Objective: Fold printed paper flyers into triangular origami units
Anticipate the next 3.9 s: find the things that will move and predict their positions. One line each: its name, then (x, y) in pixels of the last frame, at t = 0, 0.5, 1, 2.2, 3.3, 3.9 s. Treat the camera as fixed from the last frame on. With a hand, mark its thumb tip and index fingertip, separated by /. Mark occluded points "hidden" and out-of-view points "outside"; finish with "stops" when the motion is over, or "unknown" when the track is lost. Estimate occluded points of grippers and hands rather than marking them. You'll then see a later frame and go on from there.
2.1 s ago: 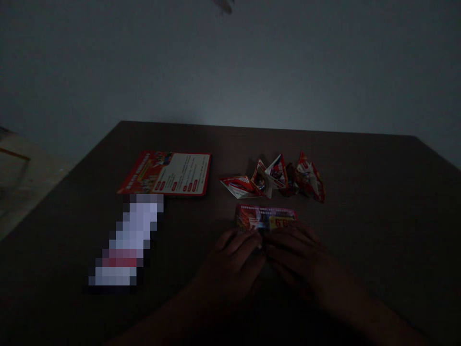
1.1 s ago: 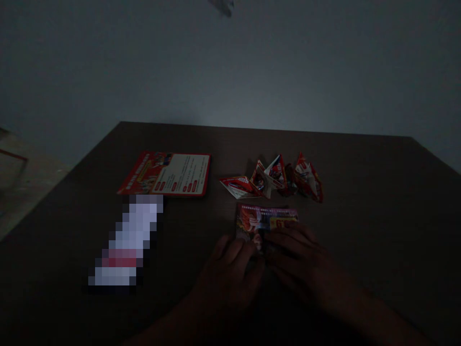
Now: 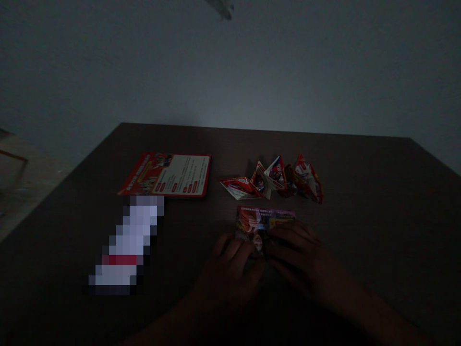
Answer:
left hand: (259, 275)/(265, 263) (260, 276)/(265, 264) (261, 275)/(266, 262) (253, 268)/(258, 262) (245, 254)/(246, 244) (246, 249)/(245, 232)

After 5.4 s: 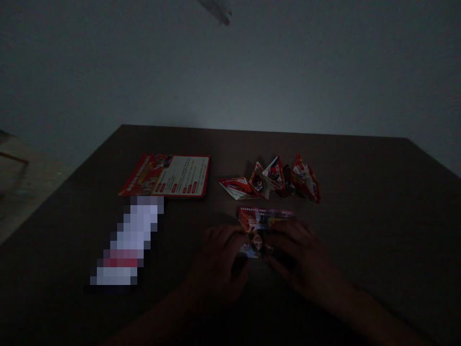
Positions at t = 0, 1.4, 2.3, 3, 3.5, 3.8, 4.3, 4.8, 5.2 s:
blue printed paper flyer: (264, 233) (270, 257) (267, 258) (267, 262) (268, 297) (266, 294) (265, 315) (267, 303) (267, 294)
left hand: (246, 261)/(255, 243) (242, 238)/(240, 223) (248, 248)/(249, 253) (246, 249)/(245, 262) (249, 257)/(248, 266) (246, 250)/(244, 264) (261, 281)/(267, 287) (253, 263)/(251, 270) (242, 247)/(235, 254)
right hand: (270, 255)/(262, 244) (285, 231)/(282, 227) (280, 248)/(280, 257) (283, 240)/(285, 259) (276, 273)/(292, 295) (274, 269)/(282, 288) (263, 296)/(279, 310) (270, 284)/(284, 296) (276, 275)/(285, 290)

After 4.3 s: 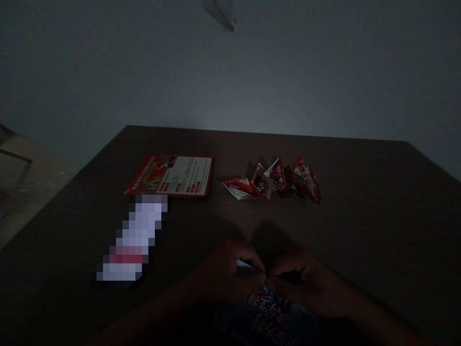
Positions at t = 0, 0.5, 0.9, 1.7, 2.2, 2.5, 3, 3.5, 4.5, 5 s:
blue printed paper flyer: (267, 310) (269, 299) (268, 291) (262, 287) (267, 301) (269, 302) (267, 289) (268, 293) (261, 279) (263, 275)
left hand: (262, 278)/(268, 284) (255, 261)/(253, 267) (244, 245)/(237, 252) (248, 248)/(246, 259) (263, 263)/(267, 259) (267, 267)/(266, 269) (240, 242)/(242, 247) (259, 258)/(266, 249) (244, 248)/(242, 257) (242, 245)/(235, 260)
right hand: (265, 292)/(280, 306) (272, 281)/(285, 293) (278, 272)/(286, 287) (276, 263)/(286, 283) (272, 273)/(294, 287) (271, 274)/(291, 288) (277, 266)/(288, 282) (274, 273)/(294, 286) (283, 250)/(295, 272) (288, 236)/(293, 260)

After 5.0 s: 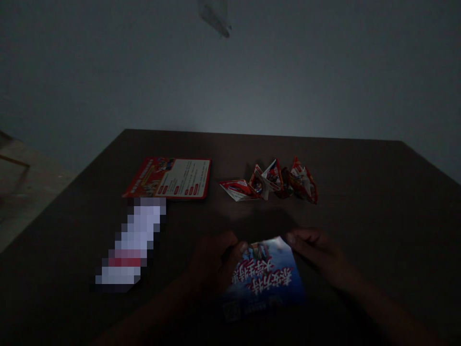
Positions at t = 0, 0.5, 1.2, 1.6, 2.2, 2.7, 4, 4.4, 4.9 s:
blue printed paper flyer: (261, 276) (257, 265) (257, 266) (260, 265) (267, 257) (265, 244) (264, 250) (273, 239) (272, 234)
left hand: (241, 246)/(233, 262) (234, 237)/(227, 253) (234, 235)/(228, 253) (234, 234)/(234, 245) (237, 244)/(239, 237) (231, 238)/(235, 237) unknown
right hand: (285, 237)/(291, 261) (281, 255)/(287, 270) (279, 258)/(283, 266) (281, 248)/(285, 259) (291, 228)/(295, 244) (292, 227)/(290, 235) (295, 299)/(277, 231) (289, 252)/(282, 261) (288, 248)/(282, 258)

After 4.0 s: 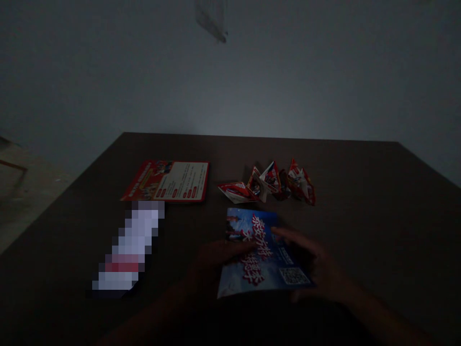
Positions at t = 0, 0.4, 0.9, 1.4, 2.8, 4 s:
blue printed paper flyer: (262, 252) (271, 240) (270, 236) (273, 238) (268, 249) (267, 239)
right hand: (293, 301)/(275, 233) (288, 254)/(280, 263) (286, 249)/(280, 259) (286, 252)/(277, 258) (288, 248)/(280, 234) (282, 249)/(281, 237)

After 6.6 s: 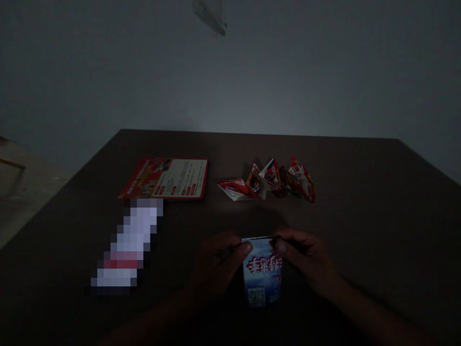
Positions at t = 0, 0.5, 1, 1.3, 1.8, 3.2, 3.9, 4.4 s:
blue printed paper flyer: (262, 269) (256, 270) (256, 270) (254, 272) (251, 272) (250, 273) (254, 275) (257, 281)
left hand: (246, 244)/(244, 260) (242, 244)/(240, 260) (242, 246)/(244, 253) (241, 244)/(244, 250) (239, 244)/(243, 251) (237, 244)/(242, 252) (239, 246)/(241, 255) (241, 248)/(239, 261)
right hand: (274, 245)/(271, 248) (274, 250)/(273, 244) (273, 249)/(272, 246) (273, 249)/(272, 244) (273, 252)/(272, 247) (274, 252)/(275, 251) (277, 247)/(278, 252) (274, 246)/(278, 256)

